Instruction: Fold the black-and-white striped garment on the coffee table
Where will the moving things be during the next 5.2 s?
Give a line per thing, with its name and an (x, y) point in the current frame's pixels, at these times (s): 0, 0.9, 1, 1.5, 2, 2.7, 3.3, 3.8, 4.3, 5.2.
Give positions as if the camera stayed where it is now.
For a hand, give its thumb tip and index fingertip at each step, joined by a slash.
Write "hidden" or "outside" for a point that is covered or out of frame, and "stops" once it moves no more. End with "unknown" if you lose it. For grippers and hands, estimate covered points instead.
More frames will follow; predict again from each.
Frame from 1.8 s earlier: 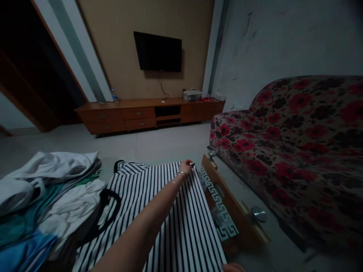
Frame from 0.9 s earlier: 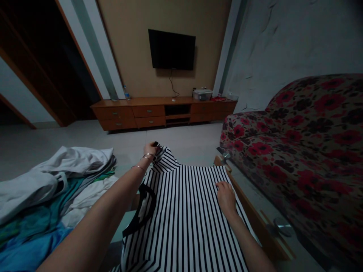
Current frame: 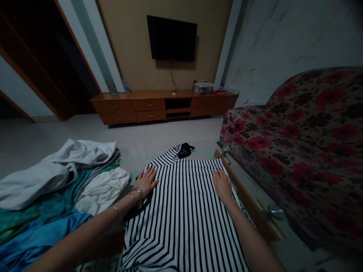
black-and-white striped shirt: (183, 206) (184, 199) (185, 200) (186, 214) (173, 237) (172, 230) (173, 235) (168, 262) outside (183, 221)
left hand: (157, 180)/(157, 171) (169, 189)/(171, 173) (165, 223)/(172, 201) (132, 245)/(144, 233) (107, 262)/(120, 245) outside outside outside outside (174, 176)/(171, 166)
right hand: (215, 177)/(214, 171) (202, 186)/(202, 177) (207, 207)/(204, 195) outside outside outside outside outside outside (212, 173)/(214, 167)

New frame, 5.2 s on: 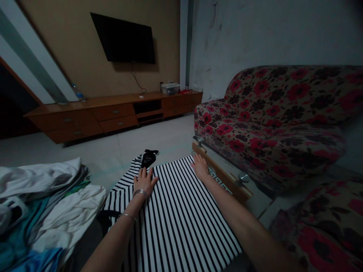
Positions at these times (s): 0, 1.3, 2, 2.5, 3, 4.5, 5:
black-and-white striped shirt: (173, 215) (171, 239) (172, 245) outside outside (169, 269) outside
left hand: (156, 176)/(151, 168) outside outside unknown
right hand: (191, 163)/(192, 158) outside/(251, 253) (252, 269)/(234, 251) outside outside/(257, 270) (197, 194)/(193, 189) (142, 184)/(145, 184)

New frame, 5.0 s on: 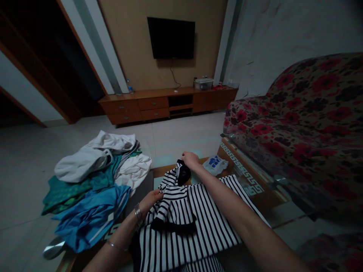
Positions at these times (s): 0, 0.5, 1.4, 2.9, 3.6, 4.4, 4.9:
black-and-white striped shirt: (196, 219) (193, 218) (192, 215) (194, 212) (198, 206) (187, 212) (185, 214)
left hand: (168, 196)/(171, 195) (167, 195)/(171, 192) (163, 166)/(165, 163) (165, 165)/(163, 167) (148, 196)/(148, 197) (150, 196)/(149, 197) (147, 202)/(146, 203)
right hand: (182, 158)/(183, 158) (164, 150)/(166, 149) (165, 164)/(165, 165) (180, 158)/(178, 157) (170, 210)/(169, 200) (172, 165)/(169, 161) (166, 166)/(161, 168)

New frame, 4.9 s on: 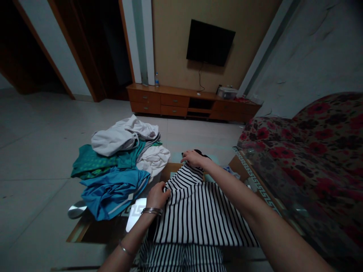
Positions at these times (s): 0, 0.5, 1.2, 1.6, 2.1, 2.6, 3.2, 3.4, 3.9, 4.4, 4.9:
black-and-white striped shirt: (201, 213) (207, 211) (201, 203) (201, 203) (211, 207) (210, 208) (211, 209) (210, 214) (206, 219) (200, 211) (202, 219)
left hand: (167, 190)/(166, 191) (166, 190)/(163, 192) (163, 182)/(162, 186) (163, 187)/(160, 189) (162, 187)/(161, 184) (192, 207)/(194, 193) (186, 230)/(188, 207) (185, 237)/(187, 214) (197, 221)/(197, 201) (200, 219)/(195, 200) (196, 219)/(195, 200)
right hand: (188, 162)/(182, 163) (205, 162)/(204, 159) (186, 166)/(183, 161) (215, 182)/(210, 176) (224, 199)/(221, 189) (217, 191)/(212, 183) (240, 211)/(236, 199) (251, 218)/(245, 205) (202, 160)/(202, 153) (189, 155)/(185, 152) (195, 157)/(193, 155)

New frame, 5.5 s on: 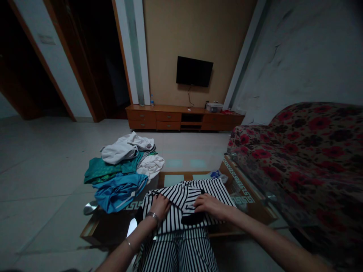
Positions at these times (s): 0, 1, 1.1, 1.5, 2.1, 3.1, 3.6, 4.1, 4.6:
left hand: (170, 203)/(172, 202) (161, 198)/(163, 197) (159, 198)/(163, 197) (159, 198)/(162, 198) (158, 198)/(161, 198) (158, 199)/(161, 198) (158, 198)/(161, 198) (183, 197)/(185, 190) (193, 201)/(190, 190)
right hand: (203, 211)/(193, 214) (186, 184)/(184, 181) (187, 183)/(186, 182) (181, 187)/(180, 179) (180, 184)/(179, 180) (199, 205)/(201, 192) (187, 203)/(187, 193) (223, 192)/(229, 190) (224, 194)/(222, 192)

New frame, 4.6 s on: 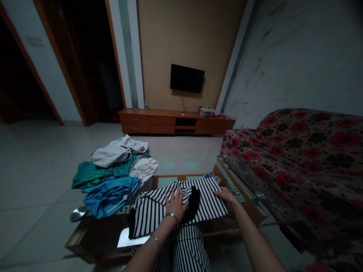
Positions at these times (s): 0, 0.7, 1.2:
black-and-white striped shirt: (181, 202) (165, 205) (159, 206)
left hand: (186, 202)/(183, 191) (178, 211)/(182, 197) (172, 249)/(172, 239)
right hand: (216, 193)/(214, 192) (174, 188)/(174, 180) (137, 208)/(143, 195)

